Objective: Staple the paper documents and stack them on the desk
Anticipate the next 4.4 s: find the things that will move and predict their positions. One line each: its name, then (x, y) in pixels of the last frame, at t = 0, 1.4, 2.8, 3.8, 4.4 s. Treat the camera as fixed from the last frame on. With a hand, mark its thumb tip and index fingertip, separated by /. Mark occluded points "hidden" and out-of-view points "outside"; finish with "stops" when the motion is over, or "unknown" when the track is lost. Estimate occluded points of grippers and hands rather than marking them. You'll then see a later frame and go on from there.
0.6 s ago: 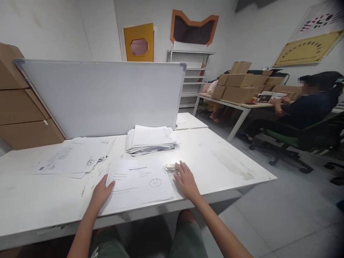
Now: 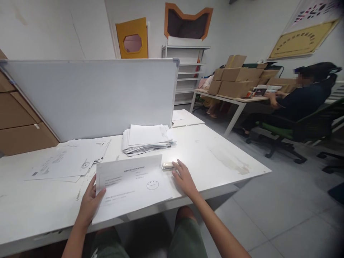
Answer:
titled documents with round stamp: (132, 186) (143, 181) (148, 137) stops
invoice sheets with QR code: (64, 161) (64, 161) (64, 161) (58, 170) (60, 170)
left hand: (104, 186)/(96, 175) (117, 186)/(123, 177) (82, 175)/(78, 170) (74, 182)/(69, 176) (79, 179)/(74, 178)

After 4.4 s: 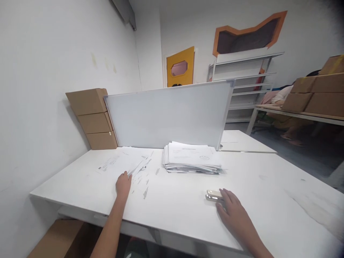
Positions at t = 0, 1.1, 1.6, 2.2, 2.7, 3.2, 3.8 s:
invoice sheets with QR code: (121, 164) (131, 188) (169, 206) (174, 209) (180, 229) (184, 230) (175, 207)
left hand: (129, 175)/(126, 173) (147, 192)/(148, 196) (167, 213)/(164, 206) (146, 205)/(144, 194) (147, 203)/(146, 194) (161, 238)/(168, 216) (193, 232)/(199, 211)

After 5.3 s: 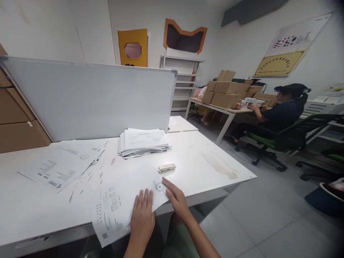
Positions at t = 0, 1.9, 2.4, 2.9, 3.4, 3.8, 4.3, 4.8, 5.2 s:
invoice sheets with QR code: (129, 203) (136, 123) (148, 136) (147, 139) stops
stamped document with bold heading: hidden hidden hidden hidden hidden hidden hidden (82, 195) (78, 212)
sheet with bank logo: hidden hidden hidden (65, 167) (53, 173) (61, 171) (95, 186) (148, 197) (157, 211)
left hand: (146, 209)/(153, 191) (149, 138)/(152, 132) (157, 148)/(154, 139) (75, 177)/(63, 175) (51, 185)/(54, 190) (66, 188)/(63, 193) (116, 198)/(116, 202) (106, 207)/(105, 198) (67, 238)/(73, 220)
right hand: (166, 189)/(161, 181) (169, 162)/(164, 164) (167, 163)/(165, 166) (167, 164)/(165, 168) (167, 165)/(165, 169) (166, 164)/(164, 165) (147, 188)/(141, 185) (168, 189)/(165, 191) (178, 194)/(177, 197)

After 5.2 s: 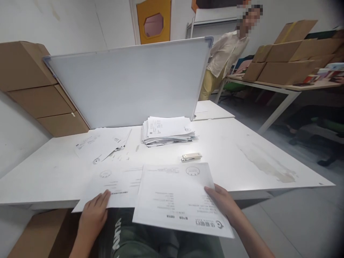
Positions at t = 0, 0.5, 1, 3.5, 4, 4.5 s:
stamped document with bold heading: (112, 186) (146, 181) (165, 188) (173, 192) (163, 192) (169, 184)
left hand: (106, 204)/(109, 191) (133, 210)/(146, 192) (143, 208)/(142, 187) unknown
right hand: (204, 187)/(203, 188) (193, 183)/(184, 184) (189, 182)/(183, 178) (194, 181)/(192, 174) (191, 177)/(188, 169) (194, 176)/(193, 174)

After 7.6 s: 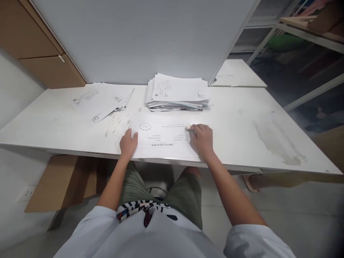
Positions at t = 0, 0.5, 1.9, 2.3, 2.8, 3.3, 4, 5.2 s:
stamped document with bold heading: (164, 138) (141, 89) (176, 89) stops
invoice sheets with oval seal: hidden hidden (90, 107) (89, 108) (89, 102) (100, 109) (115, 119) (163, 126)
left hand: (136, 134)/(135, 135) (113, 100)/(112, 98) (97, 119)/(98, 117) (109, 113)/(101, 107) (113, 111)/(111, 102) unknown
right hand: (196, 134)/(190, 129) (191, 130)/(195, 121) (191, 132)/(195, 125) (191, 132)/(194, 125) (190, 131)/(194, 124) (191, 129)/(194, 122) (192, 129)/(199, 118) (202, 146)/(201, 140)

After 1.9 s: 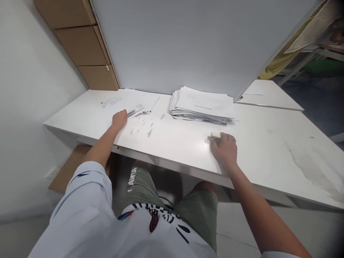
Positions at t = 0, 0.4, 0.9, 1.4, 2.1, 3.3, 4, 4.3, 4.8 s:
cream and silver stapler: (216, 138) (216, 137) (215, 137) (216, 136) (219, 137) hidden hidden (225, 135) (225, 135)
invoice sheets with oval seal: (123, 105) (121, 105) (122, 101) (130, 107) (143, 118) (191, 127) (189, 127) (187, 140) (172, 134)
left hand: (126, 116)/(126, 114) (136, 112)/(130, 106) (139, 111)/(139, 103) unknown
right hand: (213, 141)/(218, 135) (213, 141)/(218, 134) (213, 140)/(217, 133) (214, 138)/(218, 132) (216, 137)/(224, 128) (229, 153)/(227, 147) (227, 141)/(228, 134) (228, 144)/(223, 140) (201, 140)/(198, 137)

